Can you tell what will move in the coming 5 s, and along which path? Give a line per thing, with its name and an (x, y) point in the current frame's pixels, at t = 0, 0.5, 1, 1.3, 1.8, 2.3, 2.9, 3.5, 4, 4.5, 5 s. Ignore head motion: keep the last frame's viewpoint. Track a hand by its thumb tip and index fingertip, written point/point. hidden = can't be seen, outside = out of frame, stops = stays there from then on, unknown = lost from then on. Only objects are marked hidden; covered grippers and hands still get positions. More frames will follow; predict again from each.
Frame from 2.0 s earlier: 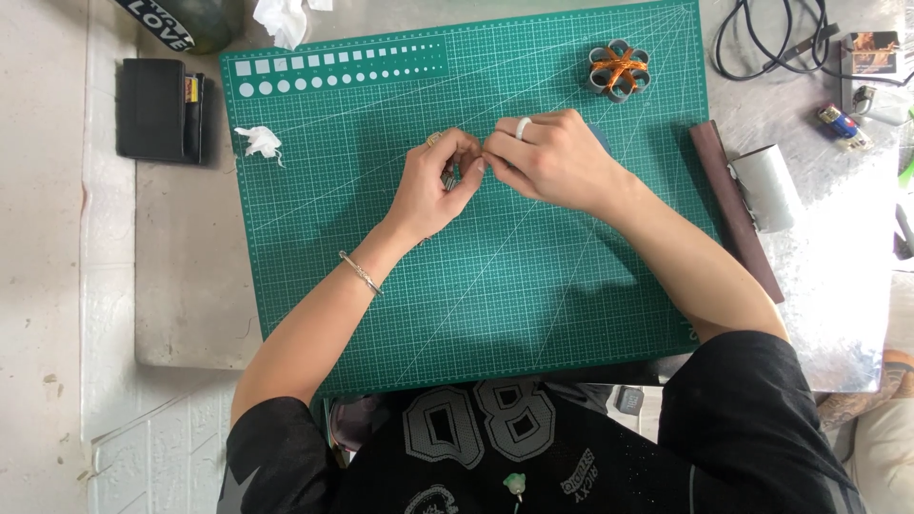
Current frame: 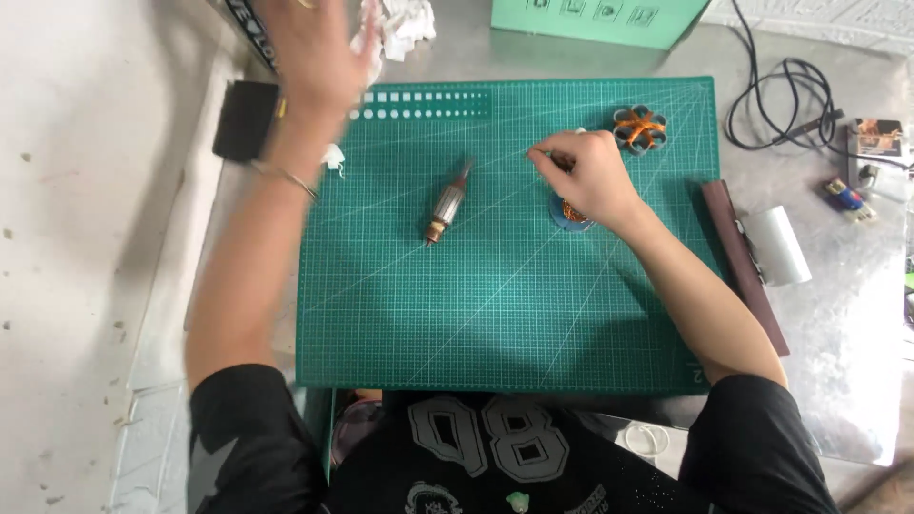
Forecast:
large translucent gray water bottle: (251, 29) (277, 5) outside (519, 361) (545, 441) (583, 369) (588, 431) (593, 412) (576, 394) (598, 346) (607, 361)
black bottle cap with strap: hidden hidden hidden (465, 312) outside (580, 427) outside (543, 510) (491, 454) (428, 358) (467, 287)
right hand: (531, 152)/(537, 165) (542, 144)/(544, 149) (550, 162)/(559, 90) (563, 278)/(531, 255) (514, 359)/(525, 382) (639, 340)/(616, 361) (627, 371)/(601, 377) (630, 383)/(609, 374) (608, 390)/(597, 367) (659, 342)/(644, 369) (672, 350)/(658, 391)

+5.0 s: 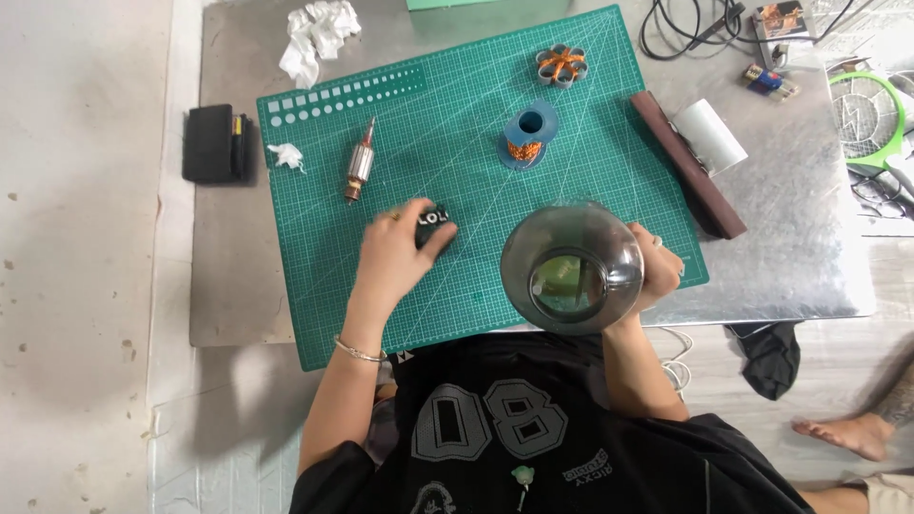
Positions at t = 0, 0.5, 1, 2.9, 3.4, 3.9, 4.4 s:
large translucent gray water bottle: (571, 260) (564, 261) (572, 266) (601, 317) stops
black bottle cap with strap: (433, 228) (393, 212) stops
left hand: (461, 233)/(437, 212) (555, 370)/(536, 307) (522, 316)/(525, 328) (417, 451)/(455, 407) (475, 479)/(484, 484) (538, 493)/(567, 490) (520, 502)/(565, 495)
right hand: (621, 230)/(624, 276) (621, 234)/(605, 274) (613, 236)/(604, 259) (688, 274)/(648, 286) (675, 267)/(634, 281) (676, 276)/(642, 281) (673, 278)/(646, 283)

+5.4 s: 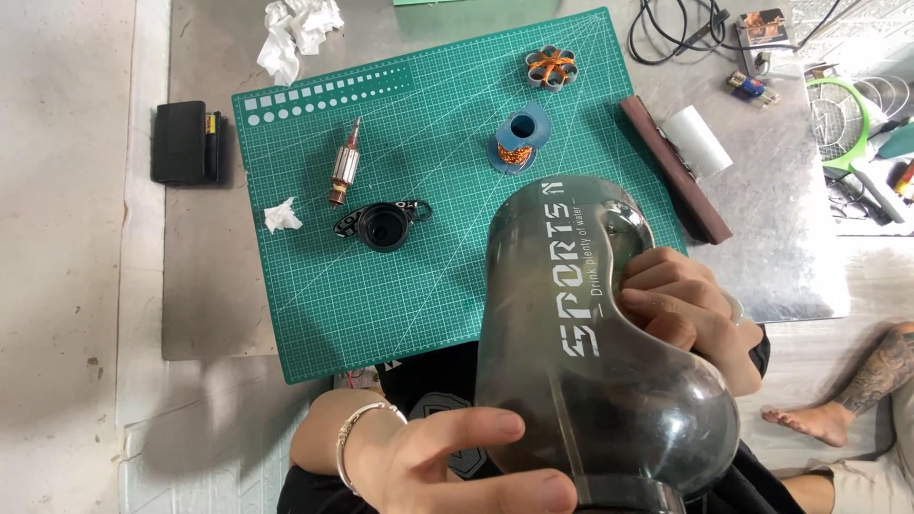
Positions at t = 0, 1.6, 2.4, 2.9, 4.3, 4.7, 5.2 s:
large translucent gray water bottle: (588, 340) (587, 284) (551, 259) (536, 272) (521, 300) (507, 299) (505, 297)
black bottle cap with strap: (381, 226) hidden (419, 251) (445, 318) (478, 392) (500, 340) (453, 378)
left hand: outside (404, 270)/(400, 220) (441, 288)/(433, 208) (492, 361)/(470, 263) (505, 442)/(520, 347) (408, 329)/(410, 266) (512, 403)/(465, 273)
right hand: (673, 293)/(633, 303) (711, 291)/(665, 369) (593, 212)/(602, 260) (569, 230)/(559, 246) (534, 258)/(527, 284) (533, 258)/(524, 281) (513, 263)/(510, 287)

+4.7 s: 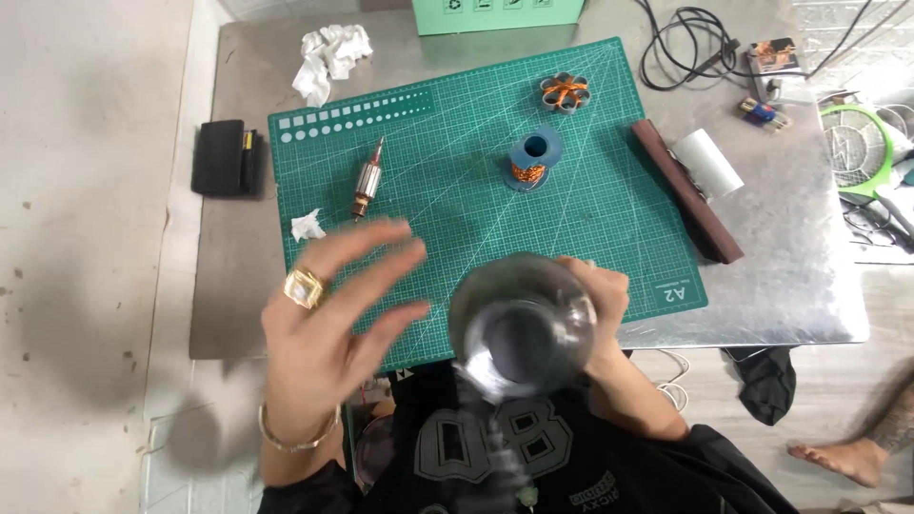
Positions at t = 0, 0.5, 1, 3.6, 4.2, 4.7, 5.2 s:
large translucent gray water bottle: (524, 311) (522, 308) (511, 307) (226, 86) (215, 74) (205, 64) (205, 64)
black bottle cap with strap: (517, 347) (473, 361) (471, 340) hidden hidden hidden hidden
metal motor armature: (367, 180) (367, 180) (367, 180) (367, 180) (379, 174) (469, 184) (465, 182)
left hand: (433, 328)/(437, 270) (527, 405)/(487, 278) (544, 410)/(454, 275) (251, 56)/(241, 57) (385, 182)/(377, 163) (477, 197)/(473, 170) (473, 193)/(467, 168)
right hand: (551, 272)/(541, 294) (531, 276)/(527, 299) (526, 273)/(519, 285) (548, 335)/(537, 262) (554, 149)/(557, 150) (537, 176)/(534, 156) (570, 144)/(564, 125)

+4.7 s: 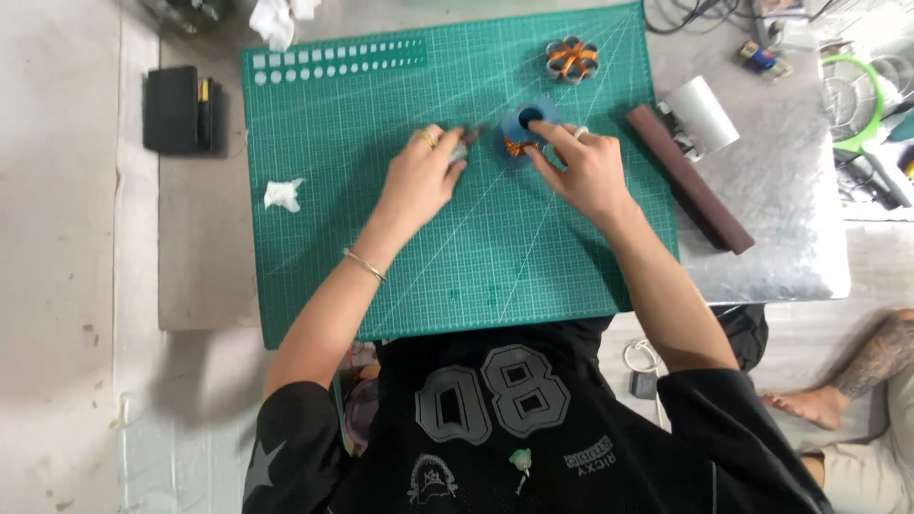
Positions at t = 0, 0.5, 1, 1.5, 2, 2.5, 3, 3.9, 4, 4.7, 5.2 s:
blue spool of copper wire: (524, 134) (523, 133) (522, 134) (493, 53) stops
flower-shaped metal rings wound with copper wire: (571, 60) (571, 60) (571, 60) (571, 60) (562, 62) (530, 119) (533, 131) (529, 129) (529, 129) (542, 121) (545, 121)
left hand: (465, 167)/(462, 136) (460, 162)/(456, 133) (454, 166)/(455, 138) (453, 165)/(454, 139) (453, 159)/(455, 142) (455, 153)/(459, 147) (462, 156)/(462, 151) (466, 159)/(466, 153) stops
right hand: (531, 152)/(529, 128) (571, 120)/(566, 96) (530, 150)/(525, 128) (487, 60)/(487, 41) (547, 94)/(548, 56) (520, 139)/(519, 115) (513, 140)/(514, 130) (509, 142)/(510, 130) (510, 139)/(512, 130) (516, 122)/(519, 121) (552, 96)/(540, 72)

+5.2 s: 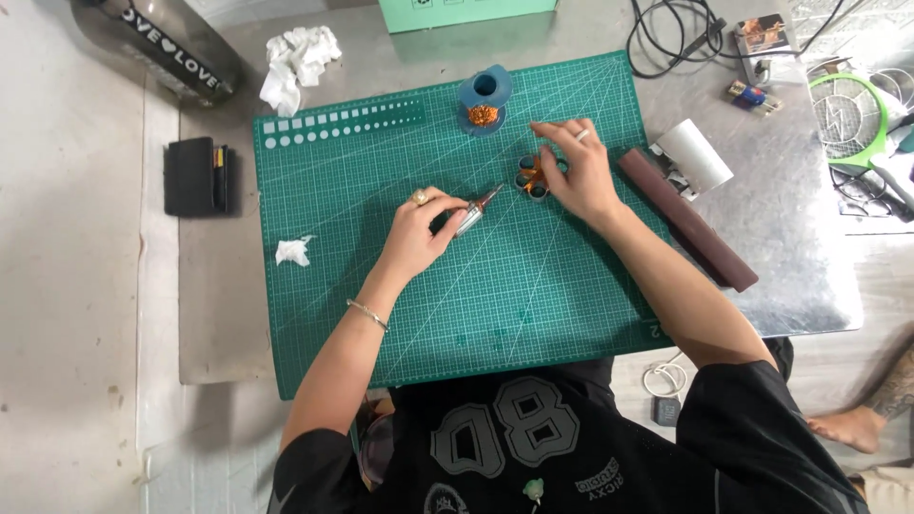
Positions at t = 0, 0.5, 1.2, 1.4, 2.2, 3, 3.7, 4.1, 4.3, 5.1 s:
metal motor armature: (467, 216) (468, 215) (469, 215) (468, 217) (463, 217) (461, 232) (452, 238) (450, 224) (450, 224) (456, 211)
flower-shaped metal rings wound with copper wire: (536, 177) (536, 177) (536, 177) (543, 183) (543, 183) (503, 220) (490, 221) (478, 226) (478, 227) (501, 205)
left hand: (462, 212)/(465, 211) (465, 215)/(468, 207) (466, 217)/(470, 209) (464, 217)/(465, 212) (472, 227)/(471, 206) (483, 236)/(475, 209) (473, 228)/(478, 221) (482, 233)/(482, 222) (479, 230)/(479, 228) (458, 221)/(461, 221)
right hand: (545, 147)/(532, 127) (577, 123)/(561, 120) (536, 214)/(524, 147) (535, 208)/(524, 158) (530, 212)/(523, 155) (521, 196)/(512, 194) (507, 203)/(508, 197) (485, 233)/(492, 216) (484, 237)/(491, 212) (496, 216)/(492, 198)

